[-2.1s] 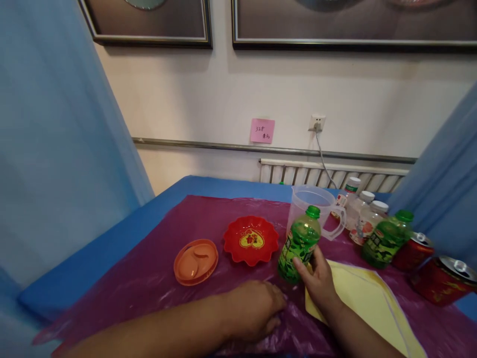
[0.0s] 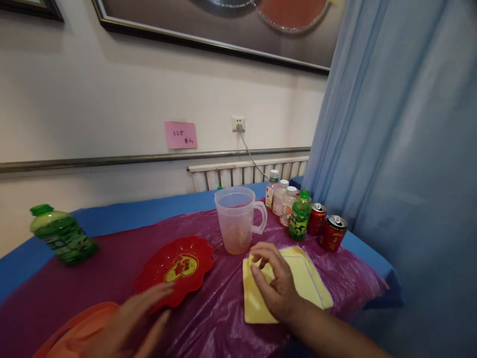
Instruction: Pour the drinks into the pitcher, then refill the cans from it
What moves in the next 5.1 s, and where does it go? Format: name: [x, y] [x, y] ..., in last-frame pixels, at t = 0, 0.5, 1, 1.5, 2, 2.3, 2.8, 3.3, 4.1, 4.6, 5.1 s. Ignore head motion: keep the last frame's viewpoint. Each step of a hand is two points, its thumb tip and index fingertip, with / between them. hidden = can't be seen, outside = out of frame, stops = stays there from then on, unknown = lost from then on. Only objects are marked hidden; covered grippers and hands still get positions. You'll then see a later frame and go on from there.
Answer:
green tea bottle: [300, 216] [300, 216] [298, 216] [296, 216] [273, 187] [259, 186] [235, 207] [234, 207] [238, 189] [242, 184] [245, 184]
right hand: [255, 267]/[251, 255] [266, 232]/[264, 222] unknown

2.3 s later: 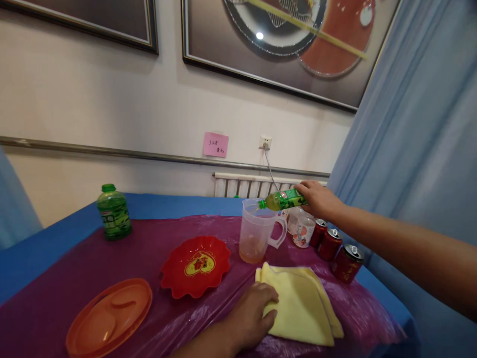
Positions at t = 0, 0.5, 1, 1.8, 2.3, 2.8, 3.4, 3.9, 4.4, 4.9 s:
green tea bottle: [286, 200] [265, 214] [264, 214] [270, 198] [275, 195] [277, 194] [283, 199] [269, 243] [82, 240] [81, 236]
left hand: [272, 318]/[279, 307] [274, 320]/[282, 308] [274, 321]/[282, 309] [275, 322]/[278, 319] outside/[281, 330] outside/[279, 328] outside/[278, 334] [261, 290]/[247, 254] [116, 247]/[98, 242] [104, 240]/[82, 244]
right hand: [304, 202]/[293, 190] [267, 204]/[261, 207] [265, 205]/[260, 207] [272, 191]/[265, 188] [278, 188]/[271, 183] [286, 187]/[276, 183] [300, 194]/[290, 188] [267, 267]/[265, 247] [231, 316]/[224, 311] [221, 329]/[215, 333]

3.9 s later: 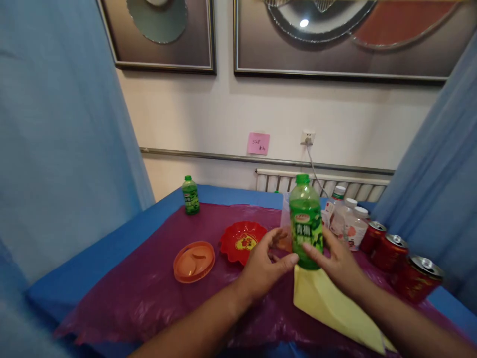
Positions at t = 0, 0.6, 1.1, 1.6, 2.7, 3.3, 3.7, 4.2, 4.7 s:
green tea bottle: [306, 224] [178, 204] [175, 204] [178, 199] stops
clear bottle with red fruit label: [354, 230] [354, 230] [354, 230] [354, 230] [360, 223] [304, 245] [294, 260] [294, 255] [298, 256]
white bottle cap: [361, 211] [361, 211] [361, 211] [361, 211] [376, 206] [306, 218] [288, 230] [290, 227] [306, 224]
left hand: [297, 258]/[285, 231] [195, 212]/[185, 207] [186, 209]/[176, 209] [205, 207]/[196, 195] [298, 288]/[311, 285] [289, 270]/[299, 267] [293, 235]/[294, 225] [295, 238]/[290, 220] [303, 235]/[306, 220]
right hand: [304, 243]/[303, 228] [271, 277]/[265, 274] [263, 284]/[258, 287] [302, 252]/[302, 243] [347, 222]/[367, 228] [299, 257]/[306, 239] [294, 276]/[291, 250] [290, 275]/[293, 249] [296, 277]/[297, 248]

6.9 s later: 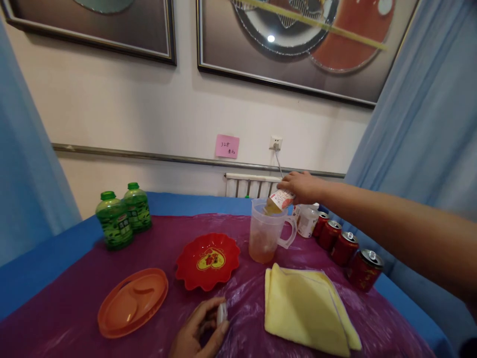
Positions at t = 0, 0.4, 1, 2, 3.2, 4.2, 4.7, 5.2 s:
clear bottle with red fruit label: [279, 201] [269, 209] [270, 202] [285, 195] [229, 270] [230, 267] [232, 263] [229, 269]
white bottle cap: hidden [224, 314] [227, 312] [216, 269] [210, 257] [207, 252] [200, 242] [209, 252]
right hand: [291, 203]/[279, 192] [270, 214]/[264, 205] [273, 208]/[265, 202] [285, 215]/[295, 196] [247, 290]/[255, 260] [253, 284]/[264, 256] [253, 280]/[265, 253] [253, 289]/[262, 258]

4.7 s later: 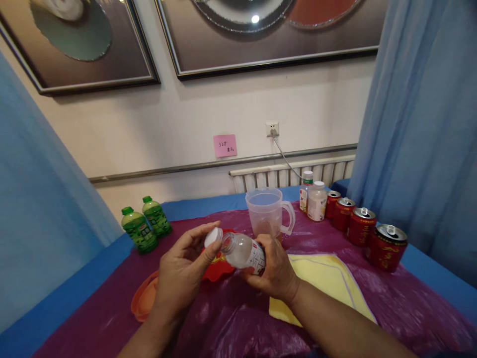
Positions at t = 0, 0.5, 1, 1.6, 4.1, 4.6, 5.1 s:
clear bottle with red fruit label: [245, 254] [244, 260] [245, 273] [246, 268] [124, 251] stops
white bottle cap: [214, 239] [223, 247] [230, 261] [233, 240] [108, 233] stops
clear bottle with white and yellow label: [316, 202] [316, 202] [316, 202] [316, 202] [315, 200] [320, 203] [264, 255]
white bottle cap: [319, 184] [319, 184] [319, 184] [319, 184] [318, 185] [333, 183] [254, 231]
left hand: [224, 239]/[216, 228] [230, 252]/[231, 235] [246, 270]/[252, 249] [237, 253]/[232, 222] unknown
right hand: [248, 270]/[254, 244] [249, 278]/[251, 250] [242, 302]/[243, 261] [244, 294]/[250, 260] [306, 205]/[323, 207] [309, 207]/[323, 206] [259, 279]/[265, 247]

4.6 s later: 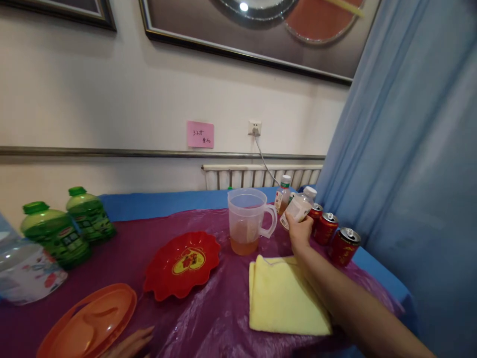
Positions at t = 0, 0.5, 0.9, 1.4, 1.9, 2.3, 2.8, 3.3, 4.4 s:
clear bottle with white and yellow label: [297, 210] [254, 269] [249, 305] [248, 298] [251, 295] [253, 294] [261, 283] [288, 198] [243, 207]
white bottle cap: [310, 192] [247, 242] [243, 290] [238, 280] [238, 270] [239, 266] [219, 256] [189, 356] outside
right hand: [287, 213]/[299, 212] [243, 294]/[248, 256] [244, 323]/[242, 278] [246, 318]/[246, 278] [245, 316]/[246, 275] [246, 315]/[247, 279] [255, 309]/[259, 270] [290, 214]/[294, 193] [247, 198]/[243, 200]

